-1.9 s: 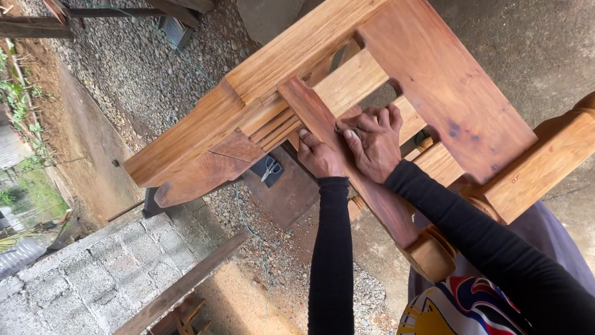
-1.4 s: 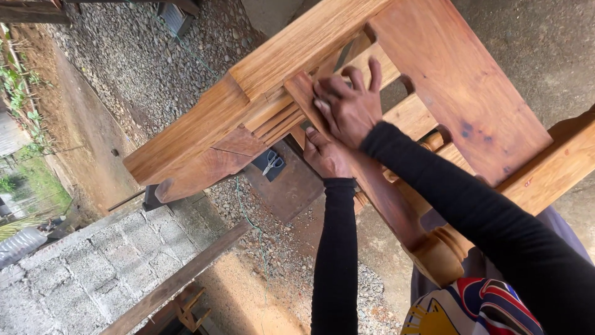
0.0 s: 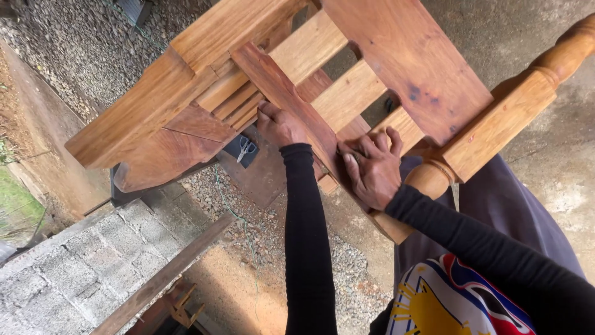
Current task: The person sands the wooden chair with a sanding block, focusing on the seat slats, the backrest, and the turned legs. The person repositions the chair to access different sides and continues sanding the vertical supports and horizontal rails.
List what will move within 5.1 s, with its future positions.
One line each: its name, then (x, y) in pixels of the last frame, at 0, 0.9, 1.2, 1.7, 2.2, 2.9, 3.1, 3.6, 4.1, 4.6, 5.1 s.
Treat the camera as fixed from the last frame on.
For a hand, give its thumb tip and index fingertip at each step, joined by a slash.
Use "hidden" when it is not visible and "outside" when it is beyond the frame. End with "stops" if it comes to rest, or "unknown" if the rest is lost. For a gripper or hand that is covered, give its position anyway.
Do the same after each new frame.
wooden chair: (321, 93) (326, 96) (324, 96) (320, 92) (318, 87) (326, 84) (331, 85) (328, 98) (341, 107) (305, 70) (302, 80)
gray sandpaper pad: (348, 155) (347, 155) (343, 163) (313, 122) (292, 99) (323, 136) (274, 77) (415, 163) (440, 138) (352, 111) (347, 160)
left hand: (259, 98)/(277, 97) (260, 102)/(277, 100) (259, 102)/(277, 103) (260, 103)/(269, 96) (251, 108)/(269, 92) (258, 111)/(280, 93) (266, 105)/(285, 82) (265, 100)/(280, 87) (422, 186)/(441, 133) (340, 122)/(349, 119) (335, 166)/(338, 159)
right hand: (344, 153)/(339, 142) (344, 158)/(340, 145) (342, 172)/(336, 150) (314, 130)/(310, 113) (291, 117)/(287, 97) (317, 157)/(306, 136) (270, 105)/(256, 84) (397, 193)/(393, 167) (445, 152)/(436, 144) (365, 176)/(391, 163) (372, 177)/(397, 170)

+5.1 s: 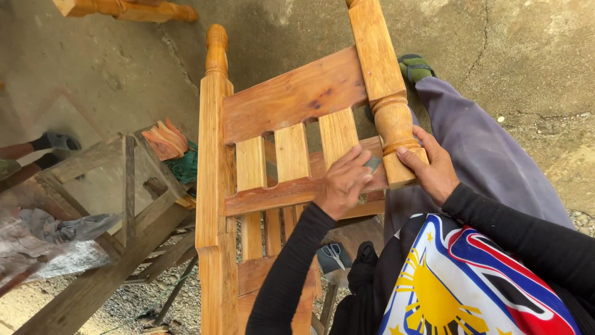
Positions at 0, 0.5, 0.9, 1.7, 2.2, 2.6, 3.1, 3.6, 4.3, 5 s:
wooden chair: (290, 169) (293, 166) (293, 165) (306, 160) (306, 158) (308, 152) (301, 148) (298, 159) (298, 157) (305, 156)
gray sandpaper pad: (370, 165) (340, 166) (332, 160) hidden hidden hidden hidden hidden hidden (363, 150)
left hand: (368, 176)/(367, 172) (348, 184)/(350, 169) (329, 165)/(327, 156) (383, 172)/(366, 172) (382, 168)/(365, 171) (384, 169)/(363, 173) (372, 174)/(359, 176) (382, 172)/(374, 175) (380, 170)/(363, 178) (381, 168)/(379, 156)
right hand: (401, 151)/(412, 128) (409, 149)/(416, 126) (408, 148)/(418, 127) (407, 160)/(419, 134) (409, 163)/(422, 133) (410, 166)/(424, 134) (405, 166)/(417, 137) (408, 161)/(418, 130) (406, 155)/(421, 127) (410, 161)/(423, 128)

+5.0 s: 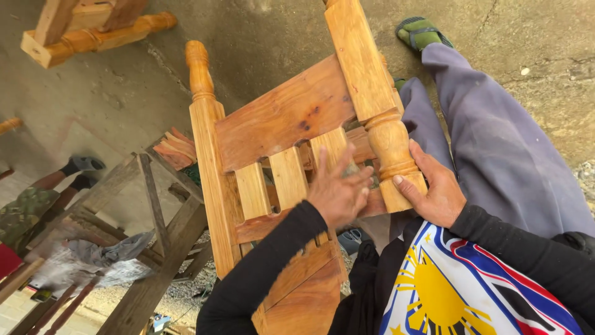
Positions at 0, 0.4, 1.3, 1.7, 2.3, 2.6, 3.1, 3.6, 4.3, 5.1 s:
gray sandpaper pad: (351, 172) hidden hidden hidden hidden hidden hidden hidden (395, 181) (379, 181)
left hand: (369, 191)/(368, 176) (373, 185)/(353, 189) (365, 187)/(360, 191) (352, 195)/(360, 200) (315, 196)/(309, 202) (313, 198)/(306, 209) (303, 192)/(299, 176) (358, 186)/(349, 157) (407, 205)/(397, 174) (384, 195)/(374, 171)
right hand: (400, 181)/(414, 143) (400, 183)/(414, 146) (397, 183)/(412, 146) (397, 179)/(409, 144) (401, 178)/(412, 143) (400, 182)/(412, 148) (400, 178)/(415, 144) (406, 173)/(411, 143) (409, 149)/(403, 124) (381, 161)/(396, 135)

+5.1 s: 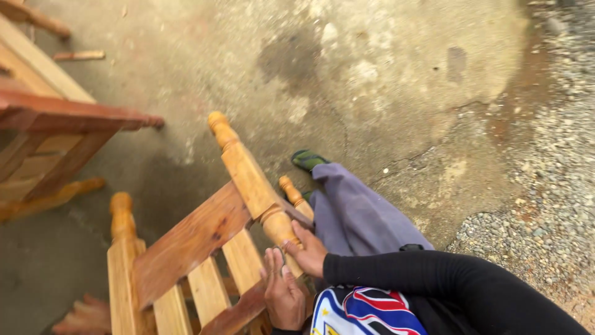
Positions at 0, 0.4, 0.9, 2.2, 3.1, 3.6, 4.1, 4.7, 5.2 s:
wooden chair: (212, 284) (212, 281) (207, 274) (216, 266) (209, 264) stops
gray sandpaper pad: (284, 262) (282, 263) (281, 267) (258, 268) (268, 257) (264, 249) (262, 261) (257, 250) (263, 255)
left hand: (287, 274)/(278, 255) (288, 270)/(276, 253) (291, 283)/(282, 259) (265, 277)/(257, 256) (279, 260)/(276, 245) (273, 246)/(273, 233) (276, 267)/(275, 249) (269, 254)/(268, 239) (271, 258)/(269, 239)
right hand: (286, 245)/(297, 222) (284, 241)/(292, 223) (287, 220)/(295, 204) (297, 212)/(292, 205) (277, 200)/(278, 203) (277, 200)/(279, 206) (274, 198)/(275, 201) (272, 196)/(273, 199) (271, 190)/(272, 193)

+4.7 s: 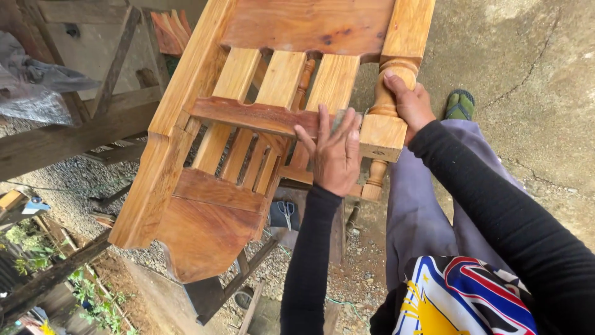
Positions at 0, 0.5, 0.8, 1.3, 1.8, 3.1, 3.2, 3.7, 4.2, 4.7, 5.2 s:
wooden chair: (277, 102) (278, 104) (276, 103) (280, 103) (288, 107) (288, 108) (284, 105) (289, 106) (287, 112) (280, 129) (282, 128)
gray sandpaper pad: (342, 122) (350, 130) (356, 135) (381, 135) (409, 134) (429, 146) (437, 121) (419, 148) (425, 130) (394, 108) (376, 82)
left hand: (355, 133)/(358, 118) (360, 137)/(363, 118) (364, 147)/(368, 126) (387, 128)/(385, 103) (409, 156)/(413, 129) (431, 172)/(432, 142) (440, 144)/(440, 116) (422, 174)/(421, 144) (429, 156)/(426, 126) (401, 129)/(391, 105) (385, 101)/(376, 80)
right hand: (390, 74)/(385, 79) (394, 65)/(388, 70) (398, 63)/(391, 66) (406, 64)/(395, 70) (419, 59)/(408, 51) (425, 61)/(403, 64) (424, 59)/(400, 69) (431, 58)/(408, 65) (438, 65)/(401, 79) (414, 87)/(399, 102) (414, 82)/(397, 98)

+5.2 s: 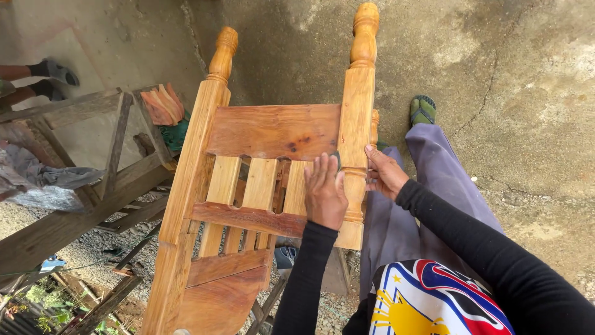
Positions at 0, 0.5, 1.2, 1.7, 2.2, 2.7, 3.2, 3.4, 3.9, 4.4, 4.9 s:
wooden chair: (260, 195) (257, 204) (255, 205) (253, 208) (254, 212) (254, 206) (256, 203) (252, 201) (260, 204) stops
gray sandpaper pad: (334, 160) hidden hidden hidden hidden hidden hidden hidden (344, 105) (343, 120) (345, 116)
left hand: (343, 176)/(334, 158) (367, 145)/(361, 130) (365, 85)/(363, 74) (359, 128)/(357, 109) (367, 109)/(364, 101) (363, 141)/(370, 129) (358, 171)/(368, 152) (360, 88)/(359, 76) (344, 118)/(342, 106) (344, 130)/(344, 116) (345, 121)/(346, 109)
right hand: (370, 147)/(359, 157) (369, 168)/(342, 172) (371, 179)/(347, 183) (367, 183)/(350, 178) (365, 188)/(350, 182) (367, 184)/(358, 173) (372, 183)/(351, 179) (371, 181)/(350, 178) (356, 182)/(366, 164) (358, 178)/(360, 164) (359, 176)/(360, 163)

